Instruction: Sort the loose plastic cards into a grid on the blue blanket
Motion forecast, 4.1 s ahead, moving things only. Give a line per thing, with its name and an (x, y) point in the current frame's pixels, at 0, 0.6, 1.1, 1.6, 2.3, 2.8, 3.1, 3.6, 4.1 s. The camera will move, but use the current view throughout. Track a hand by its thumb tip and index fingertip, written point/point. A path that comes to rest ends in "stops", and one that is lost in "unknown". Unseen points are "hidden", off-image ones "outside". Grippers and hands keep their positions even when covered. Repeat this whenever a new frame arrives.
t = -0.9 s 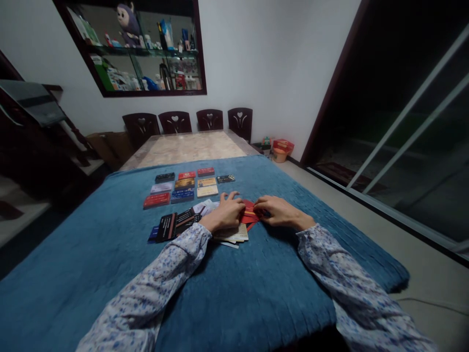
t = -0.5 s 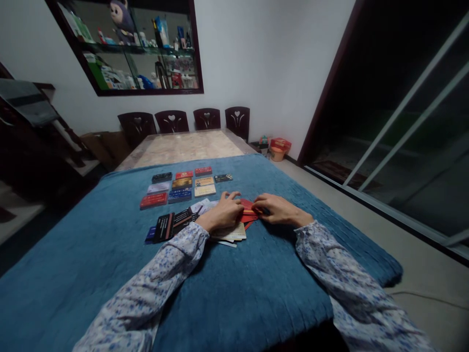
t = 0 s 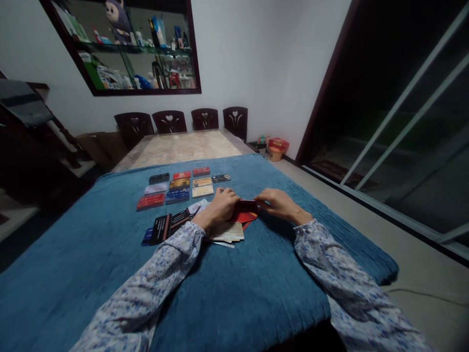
small stack of red plastic cards: (247, 206) (248, 197) (247, 196) (246, 195) (246, 197) (243, 196) (236, 191) (220, 186) (206, 179)
left hand: (233, 204)/(238, 206) (233, 199)/(242, 192) (234, 199)/(238, 188) (233, 197)/(239, 188) (233, 204)/(239, 196) (232, 203)/(233, 197) (225, 199)/(227, 194) (208, 195)/(211, 187) (196, 188)/(197, 182)
right hand: (259, 203)/(252, 205) (258, 201)/(255, 192) (257, 201)/(254, 188) (255, 199)/(251, 186) (256, 204)/(252, 191) (253, 202)/(250, 195) (248, 197)/(245, 190) (230, 192)/(228, 186) (216, 182)/(216, 179)

